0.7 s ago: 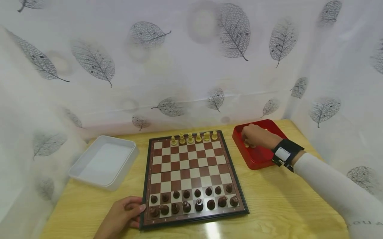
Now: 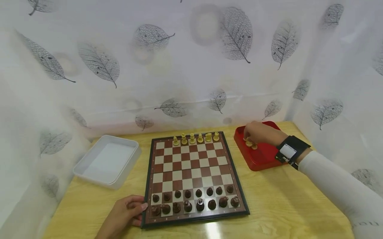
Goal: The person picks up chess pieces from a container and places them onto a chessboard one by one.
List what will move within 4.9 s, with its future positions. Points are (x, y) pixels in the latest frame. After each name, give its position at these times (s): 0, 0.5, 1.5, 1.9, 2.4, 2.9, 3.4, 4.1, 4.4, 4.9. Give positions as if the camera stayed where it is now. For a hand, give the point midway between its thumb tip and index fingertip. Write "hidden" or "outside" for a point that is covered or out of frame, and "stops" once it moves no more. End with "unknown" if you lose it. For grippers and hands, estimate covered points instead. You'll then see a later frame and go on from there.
white chess knight: (248, 142) (236, 129) (182, 125) (170, 130) (167, 136) (167, 141) stops
right hand: (246, 141) (234, 126) (177, 125) (169, 130) (165, 135) (163, 140) (165, 140) (164, 139) (163, 140) (176, 132)

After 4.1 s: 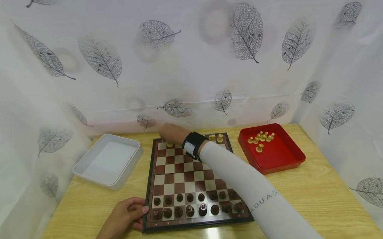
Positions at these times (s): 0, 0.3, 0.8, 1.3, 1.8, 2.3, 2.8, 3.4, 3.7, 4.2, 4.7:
white chess rook: (259, 148) (259, 148) (259, 148) (259, 148) (259, 148) (258, 147) (258, 147) (259, 143) (260, 141) (256, 137) (237, 132)
right hand: (166, 140) (166, 140) (180, 133) (211, 130) (247, 136) (255, 146) (255, 146) (257, 142) (259, 139) (255, 135) (234, 132)

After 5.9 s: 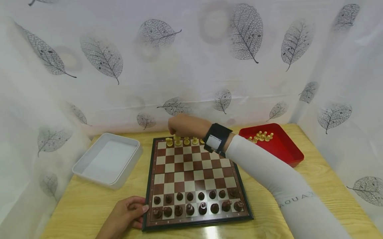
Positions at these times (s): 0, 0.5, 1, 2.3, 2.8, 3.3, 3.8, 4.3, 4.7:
white chess rook: (177, 136) (163, 137) (160, 140) stops
right hand: (176, 137) (162, 133) (155, 137) (156, 138) (152, 132) (162, 136) (183, 132) (217, 130) (240, 129)

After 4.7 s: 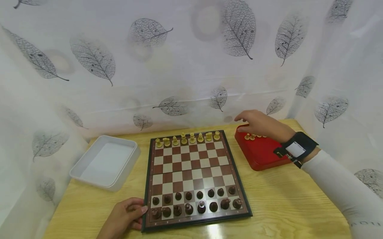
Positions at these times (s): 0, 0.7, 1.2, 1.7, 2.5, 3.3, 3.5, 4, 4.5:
white chess pawn: (247, 137) (247, 137) (246, 137) (247, 137) (248, 135) (241, 128) (237, 129) (223, 137) (218, 140)
right hand: (236, 126) (247, 133) (246, 136) (246, 138) (248, 135) (241, 127) (234, 130) (222, 135) (216, 142)

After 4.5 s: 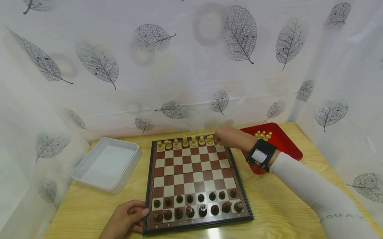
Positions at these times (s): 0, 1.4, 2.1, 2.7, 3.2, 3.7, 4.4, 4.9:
right hand: (218, 144) (217, 146) (233, 132) (249, 136) (252, 140) (252, 142) (253, 140) (253, 137)

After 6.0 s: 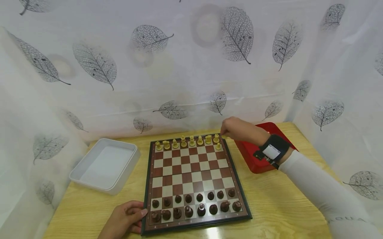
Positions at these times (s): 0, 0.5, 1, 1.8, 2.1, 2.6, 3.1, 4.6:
white chess pawn: (224, 136) (211, 142) (210, 146) stops
right hand: (223, 136) (209, 140) (207, 146) (207, 148) (207, 148) (209, 144) (225, 135) (250, 137)

